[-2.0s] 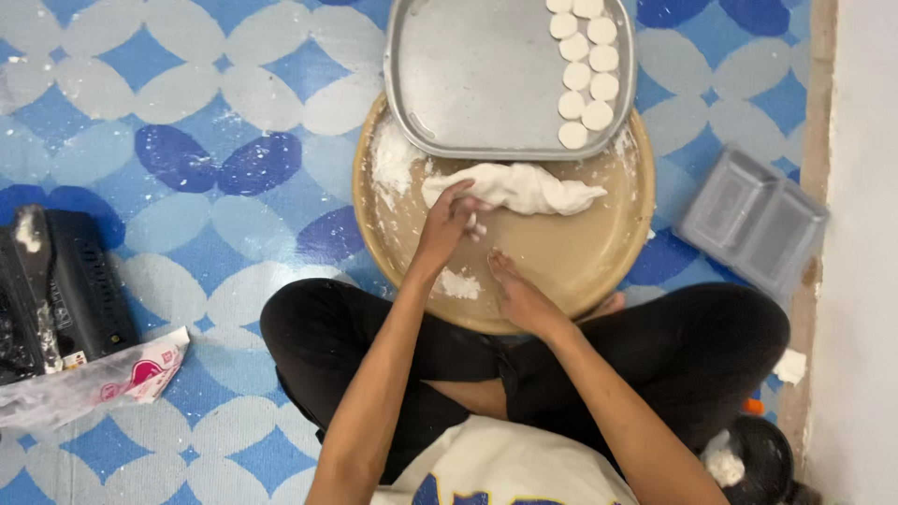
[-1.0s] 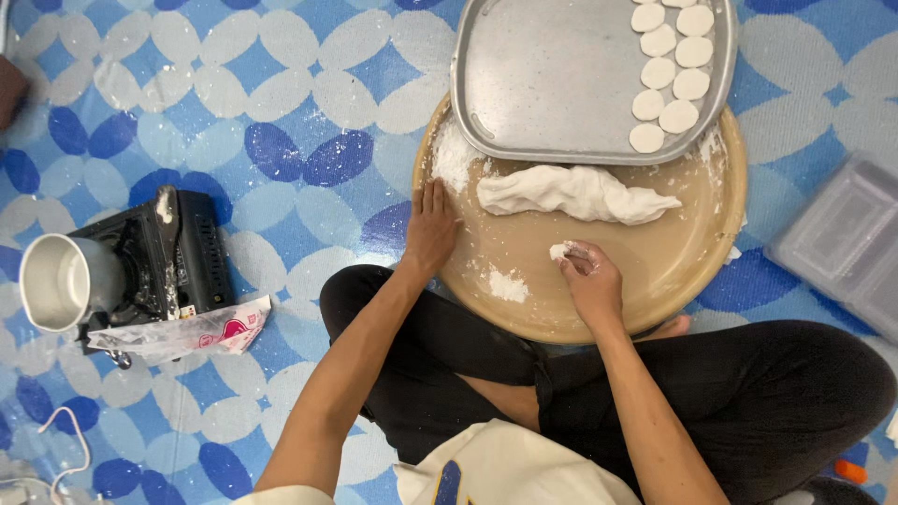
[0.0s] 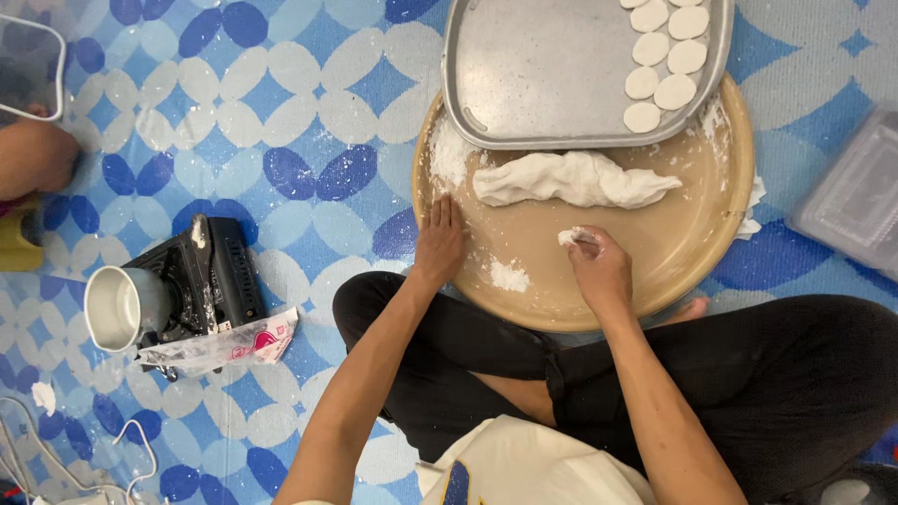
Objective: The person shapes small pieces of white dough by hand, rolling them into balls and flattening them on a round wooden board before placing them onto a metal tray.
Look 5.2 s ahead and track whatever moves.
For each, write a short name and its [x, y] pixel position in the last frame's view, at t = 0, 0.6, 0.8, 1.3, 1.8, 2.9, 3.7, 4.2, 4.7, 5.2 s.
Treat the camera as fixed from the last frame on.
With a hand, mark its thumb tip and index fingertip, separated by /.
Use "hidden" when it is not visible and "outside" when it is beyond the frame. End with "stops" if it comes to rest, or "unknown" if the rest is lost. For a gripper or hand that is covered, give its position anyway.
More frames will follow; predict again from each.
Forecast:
small white dough piece: [570, 237] [593, 240] [594, 240] [600, 239] [607, 235] [634, 211] [635, 211] [632, 211] [631, 216] [608, 224]
left hand: [469, 233]/[454, 202] [438, 196]/[438, 168] [435, 202]/[441, 172] [430, 221]/[433, 201] [433, 224]/[432, 193] [476, 266]/[463, 258] [497, 279]/[486, 246] [521, 280]/[499, 250] [535, 275]/[500, 243] [569, 288]/[540, 251]
right hand: [568, 248]/[574, 233] [593, 252]/[611, 224] [594, 254]/[612, 227] [604, 249]/[621, 218] [615, 241]/[619, 225] [645, 217]/[643, 203] [643, 213]/[643, 201] [642, 212]/[642, 200] [639, 220]/[641, 209] [615, 235]/[615, 220]

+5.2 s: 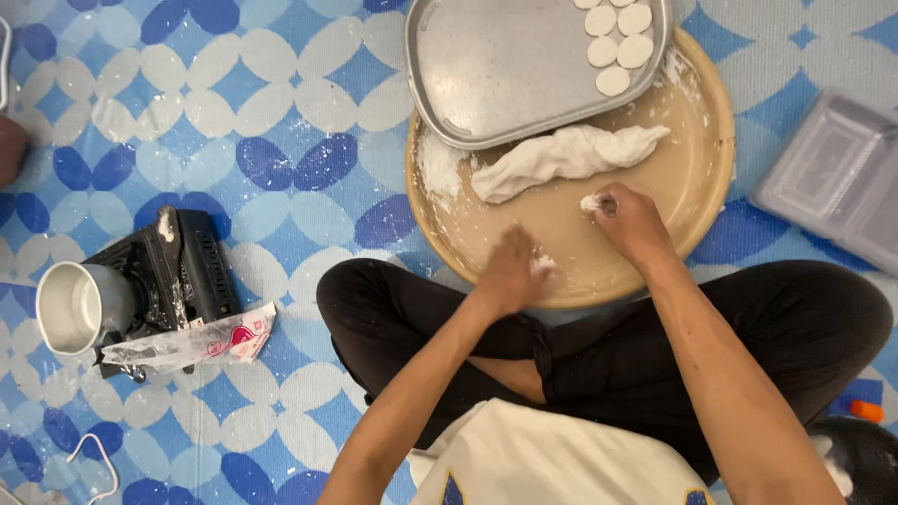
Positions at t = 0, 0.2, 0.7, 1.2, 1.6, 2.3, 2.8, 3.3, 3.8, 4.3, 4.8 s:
small white dough piece: [591, 203] [612, 199] [618, 202] [600, 213] [540, 222] [535, 220] [532, 224] [532, 224] [529, 223] [534, 216] [522, 221]
left hand: [555, 268]/[525, 234] [554, 267]/[526, 235] [553, 271]/[554, 239] [553, 251]/[557, 226] [530, 214]/[539, 209] [536, 217]/[534, 210] [534, 225]/[531, 216] [526, 217]/[530, 209] [521, 213]/[529, 208] [524, 224]/[524, 207] [525, 224]/[523, 210]
right hand: [598, 214]/[597, 201] [612, 211]/[616, 185] [620, 211]/[615, 194] [598, 222]/[596, 207] [553, 239]/[540, 223] [549, 233]/[544, 213] [541, 241]/[529, 211] [667, 138]/[663, 120] [663, 128]/[670, 121] [557, 219]/[547, 200] [539, 248]/[522, 224]

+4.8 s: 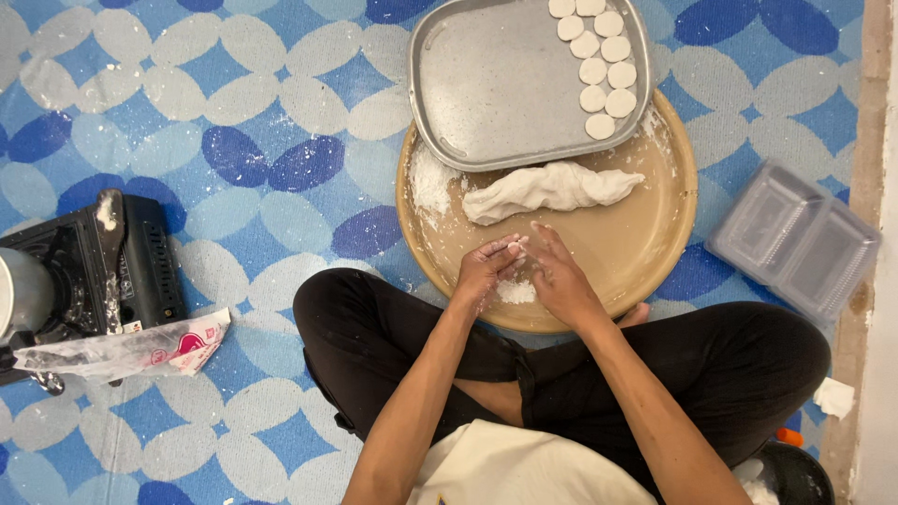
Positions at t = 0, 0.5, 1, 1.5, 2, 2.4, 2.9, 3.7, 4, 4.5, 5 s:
small white dough piece: [518, 245] [527, 249] [513, 249] [512, 249] [511, 250] [511, 250] [504, 268] hidden hidden [489, 265] [503, 255]
left hand: [519, 249]/[515, 235] [520, 256]/[520, 233] [522, 253]/[519, 244] [480, 225]/[482, 217] [450, 222]/[455, 220] [441, 220]/[448, 220] [439, 221]/[448, 221] [440, 220]/[451, 221] [436, 222]/[449, 221] [425, 222]/[444, 220] [426, 222]/[447, 220]
right hand: [537, 273]/[521, 249] [531, 260]/[521, 240] [516, 273]/[512, 242] [530, 248]/[531, 231] [484, 301]/[493, 254] [476, 299]/[477, 256] [494, 306]/[501, 268] [484, 298]/[489, 255] [485, 297]/[489, 258] [472, 311]/[473, 277] [486, 295]/[493, 253]

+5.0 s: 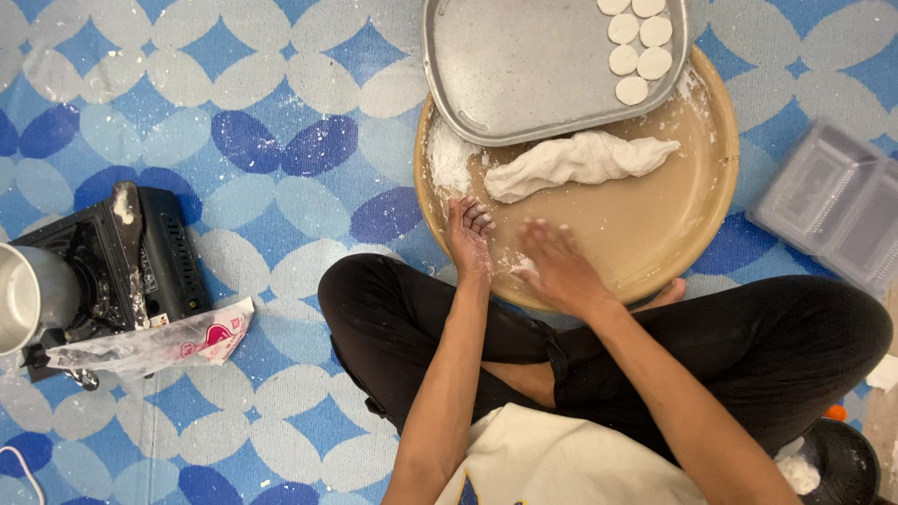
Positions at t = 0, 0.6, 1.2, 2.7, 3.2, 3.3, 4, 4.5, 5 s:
small white dough piece: [530, 234] [548, 220] hidden hidden [560, 233] [558, 235] [549, 245] [539, 253] [543, 246]
left hand: [448, 201]/[470, 199] [450, 201]/[471, 198] [454, 200]/[473, 199] [455, 202]/[475, 200] [463, 199]/[481, 199] [462, 202]/[480, 201] [517, 211]/[513, 204] [523, 227]/[525, 214] [547, 245]/[541, 228]
right hand: [515, 276]/[520, 231] [534, 249]/[558, 214] [523, 259]/[547, 220] [518, 292]/[531, 249] [533, 257]/[566, 220] [516, 263]/[535, 222] [564, 240]/[559, 222] [541, 263]/[534, 246] [557, 263]/[555, 235]

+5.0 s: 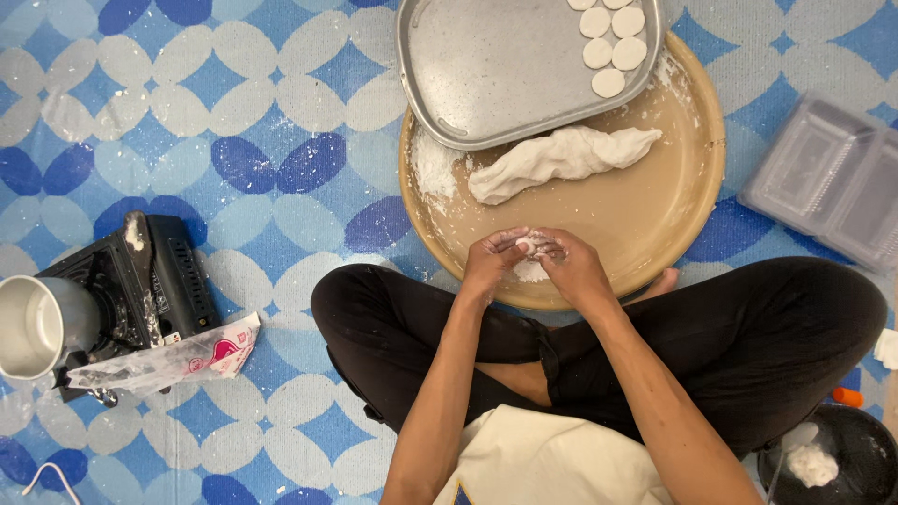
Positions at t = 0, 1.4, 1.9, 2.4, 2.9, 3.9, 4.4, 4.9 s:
small white dough piece: [528, 245] [534, 237] stops
right hand: [542, 262]/[538, 234] [549, 232]/[542, 229] [534, 232]/[542, 222] [536, 240]/[540, 221] [535, 233]/[540, 214] [536, 231]/[537, 220] [537, 232]/[544, 209] [538, 229]/[542, 218]

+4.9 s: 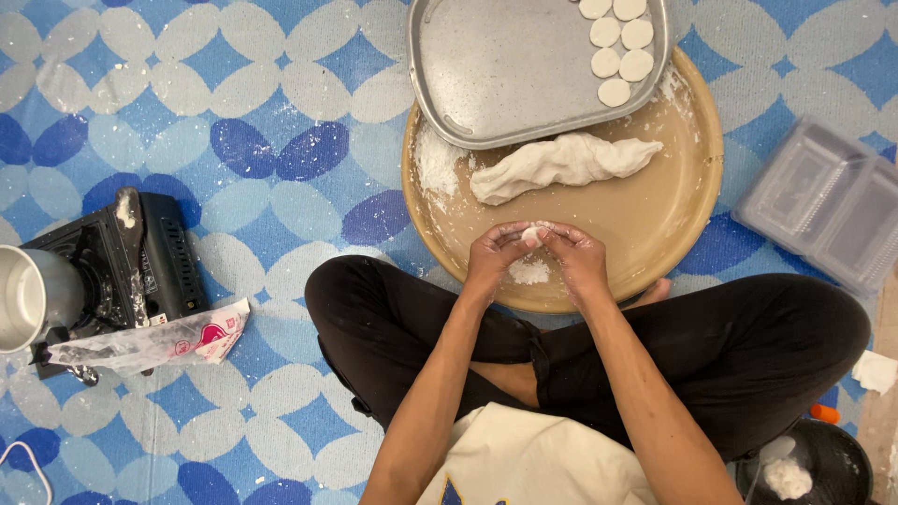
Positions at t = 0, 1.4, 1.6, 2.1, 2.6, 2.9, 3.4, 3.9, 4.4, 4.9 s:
left hand: [538, 242]/[526, 223] [534, 239]/[516, 219] [529, 233]/[522, 219] [528, 230]/[523, 226] [521, 228]/[521, 230] [529, 235]/[520, 227] [536, 238]/[528, 229] [526, 230]/[525, 227] stops

